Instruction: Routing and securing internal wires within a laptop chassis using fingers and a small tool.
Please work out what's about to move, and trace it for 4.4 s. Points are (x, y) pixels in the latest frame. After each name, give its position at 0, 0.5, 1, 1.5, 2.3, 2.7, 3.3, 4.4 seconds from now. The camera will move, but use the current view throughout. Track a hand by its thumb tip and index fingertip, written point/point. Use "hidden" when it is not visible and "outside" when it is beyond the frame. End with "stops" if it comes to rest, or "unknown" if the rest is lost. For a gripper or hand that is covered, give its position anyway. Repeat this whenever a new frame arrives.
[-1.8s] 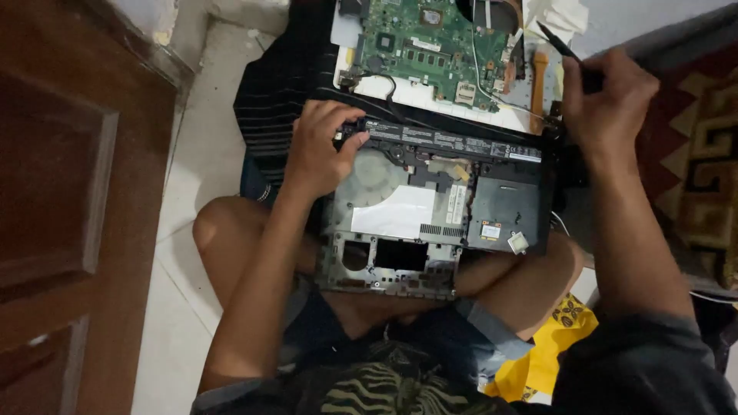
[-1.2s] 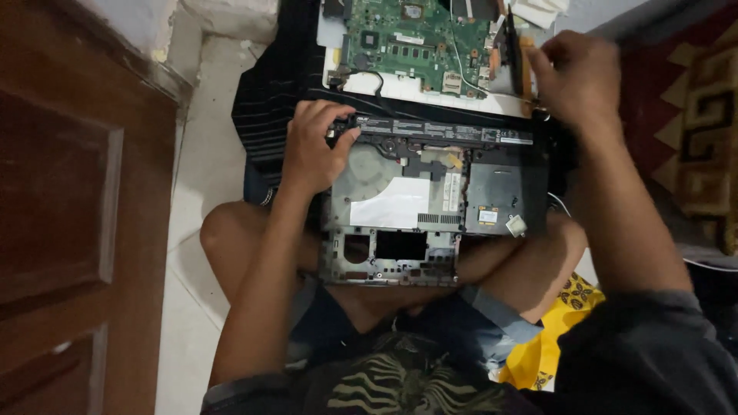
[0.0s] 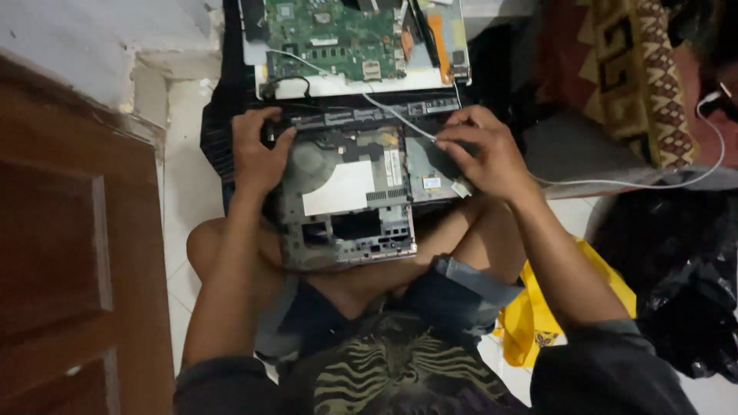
white and black antenna wires: (369, 98) (383, 59) (401, 56) (429, 44) (416, 220) (410, 222) (405, 223) (439, 258)
left hand: (292, 131)/(280, 112) (312, 48)/(297, 8) (343, 79)/(352, 35) unknown
right hand: (444, 145)/(438, 139) (453, 97)/(448, 87) (459, 82)/(456, 75) (465, 98)/(463, 84) (491, 156)/(486, 162) (489, 159)/(482, 163) (488, 157)/(484, 165) (460, 221)/(444, 203)

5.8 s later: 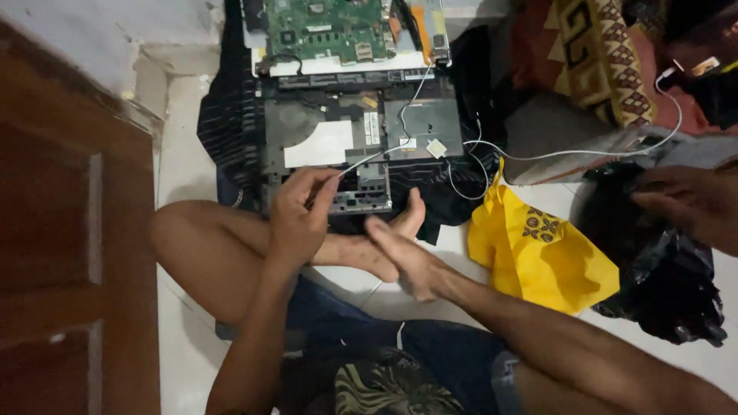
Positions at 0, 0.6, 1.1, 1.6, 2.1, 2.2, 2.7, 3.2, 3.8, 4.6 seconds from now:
white and black antenna wires: (383, 152) (367, 122) (373, 93) (395, 111) (386, 115) (378, 114) (392, 95) (389, 87) (380, 70) (392, 71)
left hand: (333, 187)/(340, 182) (316, 157)/(322, 151) (310, 123)/(317, 120) (305, 143)/(312, 134) (308, 160)/(311, 155) (301, 166)/(306, 157) (394, 100)/(389, 86) (383, 92)/(385, 84) (377, 72)/(373, 68) (384, 77)/(387, 72)
right hand: (390, 273)/(360, 234) (524, 193)/(519, 183) (473, 123)/(483, 118) (436, 99)/(413, 79) (423, 86)/(414, 81) (419, 83)/(412, 78) (410, 86)/(400, 88) (443, 60)/(433, 49) (416, 64)/(413, 61) (412, 62)/(411, 60)

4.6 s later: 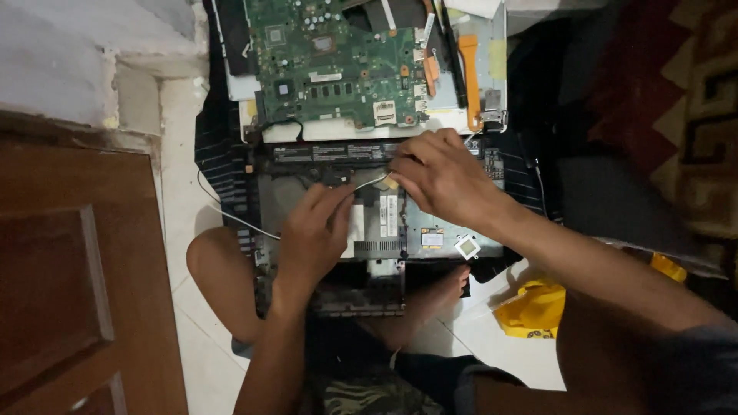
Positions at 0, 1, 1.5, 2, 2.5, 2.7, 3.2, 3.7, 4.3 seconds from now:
white and black antenna wires: (363, 184) (347, 185) (369, 199) (364, 190) (415, 181) (436, 173) (437, 176) (446, 178) (448, 185)
left hand: (350, 196)/(355, 189) (332, 196)/(336, 188) (348, 223)/(357, 214) (341, 217)/(349, 199) (407, 208)/(404, 185) (424, 190)/(426, 171) (431, 178)/(426, 178) (428, 193)/(441, 179) (425, 223)/(438, 195)
right hand: (392, 173)/(392, 169) (422, 167)/(409, 169) (437, 172)/(418, 173) (475, 162)/(450, 153) (489, 155)/(476, 155) (489, 160)/(481, 162) (477, 168)/(474, 165) (510, 162)/(479, 152) (499, 160)/(486, 150)

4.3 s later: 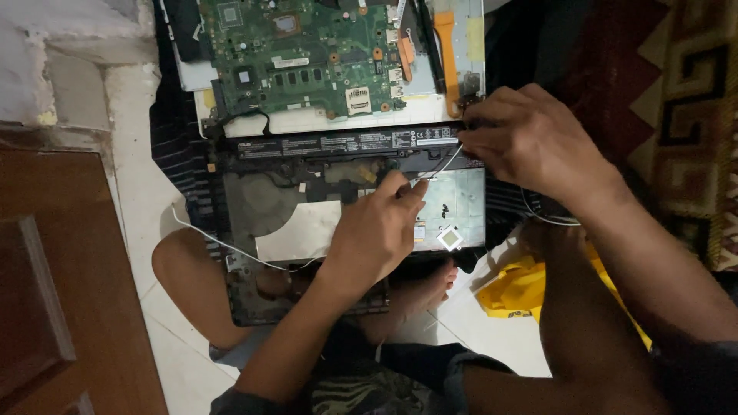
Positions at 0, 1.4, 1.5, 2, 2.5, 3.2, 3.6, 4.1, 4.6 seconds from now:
white and black antenna wires: (429, 176) (394, 170) (390, 171) (368, 158) (373, 162) (448, 203) (438, 199) (420, 198) (356, 173)
left hand: (408, 217)/(420, 187) (381, 196)/(382, 173) (378, 194)/(380, 174) (356, 172)/(356, 163) (363, 172)/(361, 166) (441, 222)/(443, 213) (429, 216)/(433, 203) (408, 213)/(413, 200) (365, 191)/(348, 173)
right hand: (481, 148)/(467, 137) (434, 214)/(424, 182) (435, 212)/(423, 182) (431, 215)/(425, 184) (439, 205)/(431, 177) (479, 140)/(473, 122) (487, 139)/(477, 130) (475, 147)/(470, 132) (467, 162)/(450, 134)

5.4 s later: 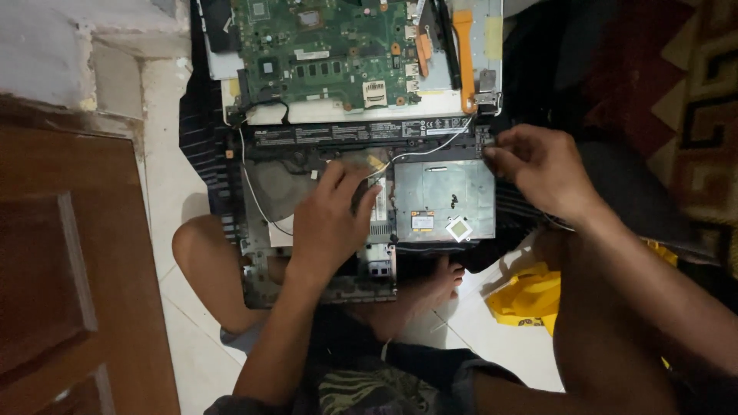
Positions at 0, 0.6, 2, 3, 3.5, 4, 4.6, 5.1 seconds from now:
white and black antenna wires: (381, 169) (395, 179) (386, 181) (425, 149) (450, 147) (442, 151) stops
left hand: (378, 186)/(368, 174) (388, 192)/(379, 189) (371, 191)/(374, 190) (416, 163)/(415, 144) (443, 145)/(437, 133) (436, 149)/(433, 145) (424, 146)/(419, 147) (426, 147)/(419, 148)
right hand: (492, 155)/(494, 147) (490, 155)/(494, 142) (461, 157)/(448, 153) (462, 165)/(461, 151) (466, 165)/(462, 150) (471, 161)/(463, 144) (472, 151)/(472, 144) (469, 148)/(465, 140)

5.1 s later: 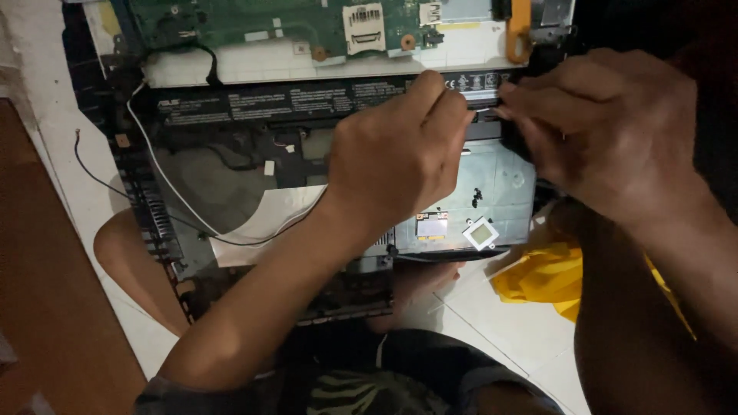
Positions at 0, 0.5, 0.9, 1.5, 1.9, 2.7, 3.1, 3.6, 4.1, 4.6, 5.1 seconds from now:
white and black antenna wires: (480, 111) (476, 114) (480, 113) (476, 108) (474, 106) (473, 101) (470, 105) (464, 114) (474, 110) (484, 119) (481, 120)
left hand: (455, 105)/(446, 109) (453, 116)/(449, 118) (457, 108)/(454, 119) (447, 107)/(448, 115) (427, 118)/(458, 99) (426, 138)/(452, 102) (429, 136)/(455, 108) (432, 136)/(470, 105) (438, 130)/(467, 106) (449, 125)/(459, 113) (453, 122)/(456, 114)
right hand: (516, 101)/(513, 89) (521, 108)/(514, 98) (525, 124)/(511, 111) (511, 119)/(505, 108) (492, 141)/(503, 102) (481, 158)/(506, 94) (481, 162)/(503, 100) (474, 173)/(503, 101) (472, 181)/(502, 100) (500, 158)/(514, 106) (534, 117)/(533, 98)

